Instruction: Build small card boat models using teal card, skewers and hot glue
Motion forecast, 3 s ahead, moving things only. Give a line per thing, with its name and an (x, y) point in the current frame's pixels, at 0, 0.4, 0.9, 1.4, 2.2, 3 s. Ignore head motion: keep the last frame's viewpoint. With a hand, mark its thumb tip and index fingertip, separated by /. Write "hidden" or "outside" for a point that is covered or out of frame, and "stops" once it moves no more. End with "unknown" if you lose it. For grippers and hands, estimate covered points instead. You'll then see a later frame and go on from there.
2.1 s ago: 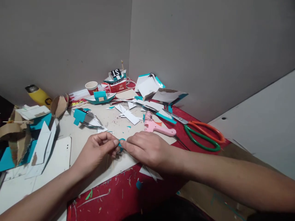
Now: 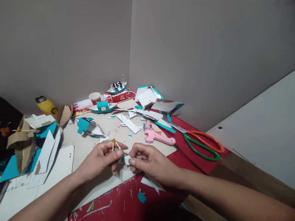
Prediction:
pink hot glue gun: (154, 134) (154, 134) (154, 134) (154, 134) (155, 136) (163, 177)
tied wooden skewers: (116, 145) (112, 145) (109, 147) (114, 150) (111, 141) (117, 157)
small teal and white card piece: (127, 160) (128, 159) (130, 153) (129, 157) (124, 183) (124, 183)
left hand: (124, 150)/(128, 150) (124, 148)/(124, 156) (125, 150)/(123, 153) (129, 155)/(128, 158) (122, 145)/(118, 146) (125, 168)/(120, 169)
right hand: (126, 161)/(132, 161) (129, 161)/(134, 160) (132, 153)/(134, 155) (132, 157)/(134, 160) (171, 143)/(164, 138) (157, 190)/(145, 185)

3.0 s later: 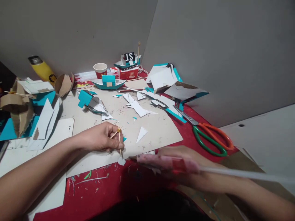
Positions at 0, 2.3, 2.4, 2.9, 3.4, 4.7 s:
pink hot glue gun: (168, 163) (176, 132) (173, 124) stops
tied wooden skewers: (119, 136) (118, 130) (117, 127) (113, 119) (108, 117) (114, 124)
small teal and white card piece: (122, 161) (122, 161) (122, 161) (131, 147) (120, 138) (133, 131)
left hand: (126, 148)/(120, 148) (129, 136)/(124, 139) (129, 135)/(124, 137) (124, 125)/(119, 128) (121, 121)/(116, 125) (128, 129)/(127, 134)
right hand: (160, 174)/(145, 166) (172, 132)/(174, 132) (171, 131)/(175, 129) (137, 150)/(136, 152) (132, 150)/(128, 147) (131, 126)/(131, 123)

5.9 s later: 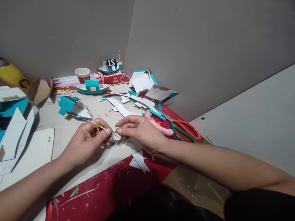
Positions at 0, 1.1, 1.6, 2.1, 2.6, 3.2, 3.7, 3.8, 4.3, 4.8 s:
tied wooden skewers: (101, 127) (101, 126) (99, 128) (115, 159) (101, 145) (99, 126) (99, 130) (98, 130) (96, 128) (96, 127)
small teal and white card piece: (117, 136) (116, 137) (118, 137) (124, 137) (117, 125) (117, 128) (116, 131) (115, 130) (113, 129) (111, 125)
small teal and white card piece: (129, 177) (129, 177) (129, 177) (129, 177) (129, 177) (129, 177) (129, 165) (129, 162) (125, 147) (118, 151)
left hand: (114, 129)/(112, 134) (113, 128)/(110, 133) (111, 130)/(111, 135) (110, 163)/(126, 155) (107, 140)/(118, 135) (110, 126)/(109, 125) (112, 126)/(109, 126) (111, 125)/(108, 126) (107, 123)/(105, 123) (103, 124)/(104, 120)
right hand: (115, 132)/(118, 127) (117, 130)/(115, 126) (120, 129)/(116, 120) (134, 117)/(132, 119) (163, 117)/(164, 125) (138, 184)/(139, 185) (132, 173)/(133, 177) (131, 163)/(131, 166) (126, 147)/(127, 144) (122, 151)/(118, 149)

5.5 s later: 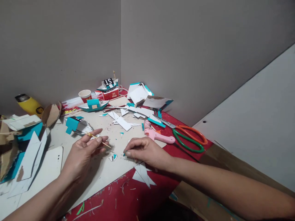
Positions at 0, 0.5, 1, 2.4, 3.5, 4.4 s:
pink hot glue gun: (154, 133) (154, 133) (154, 133) (154, 133) (156, 159) (148, 164)
small teal and white card piece: (124, 155) (120, 156) (117, 156) (122, 161) stops
left hand: (103, 138)/(101, 131) (108, 141)/(105, 134) (111, 143)/(108, 136) (106, 138)/(103, 133) (108, 140)/(107, 136) (110, 142)/(109, 138)
right hand: (124, 155)/(125, 154) (119, 154)/(122, 153) (116, 155)/(124, 152) (156, 143)/(151, 135) (149, 167)/(140, 158) (138, 174)/(140, 163)

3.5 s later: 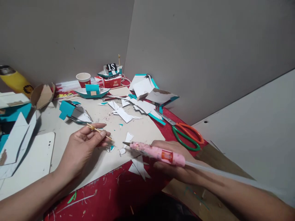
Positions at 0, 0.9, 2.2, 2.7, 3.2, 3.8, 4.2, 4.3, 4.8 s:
pink hot glue gun: (159, 154) (147, 158) (148, 162) (163, 153) (153, 167) (156, 170) (168, 160) (160, 139) (151, 128)
tied wooden skewers: (99, 131) (100, 133) (100, 132) (99, 132) (99, 133) (102, 135) (103, 137) (103, 136) (102, 135)
left hand: (108, 130)/(106, 125) (110, 132)/(108, 128) (109, 131)/(107, 127) (109, 131)/(106, 127) (109, 131)/(108, 128) (112, 135)/(110, 131) (114, 137)/(112, 132) (114, 137)/(112, 132) (112, 135)/(110, 130)
right hand: (150, 162)/(140, 152) (136, 167)/(137, 155) (145, 169)/(131, 155) (155, 160)/(147, 152) (147, 166)/(153, 168) (149, 175)/(137, 167) (154, 158)/(160, 157) (154, 143)/(159, 142) (153, 141)/(151, 140)

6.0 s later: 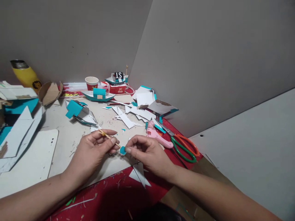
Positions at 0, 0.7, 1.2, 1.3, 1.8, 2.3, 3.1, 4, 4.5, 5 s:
tied wooden skewers: (108, 137) (109, 137) (109, 138) (109, 138) (110, 142) (108, 138) (108, 127) (104, 120) (77, 97) (80, 99)
small teal and white card piece: (123, 150) (125, 150) (124, 151) (124, 151) (123, 151) (122, 152) (118, 152) (111, 127) hidden hidden
left hand: (119, 136)/(116, 133) (121, 137)/(117, 135) (121, 138)/(118, 134) (121, 138)/(118, 134) (122, 143)/(120, 138) (121, 140)/(119, 135) (117, 133)/(113, 127) (113, 125)/(113, 121) (91, 106)/(89, 101) (86, 107)/(88, 103)
right hand: (125, 148)/(127, 151) (125, 149)/(129, 147) (128, 152)/(125, 153) (128, 152)/(125, 154) (125, 154)/(125, 155) (126, 157)/(125, 154) (141, 139)/(138, 143) (118, 127)/(111, 128) (109, 109)/(103, 100) (106, 110)/(100, 109)

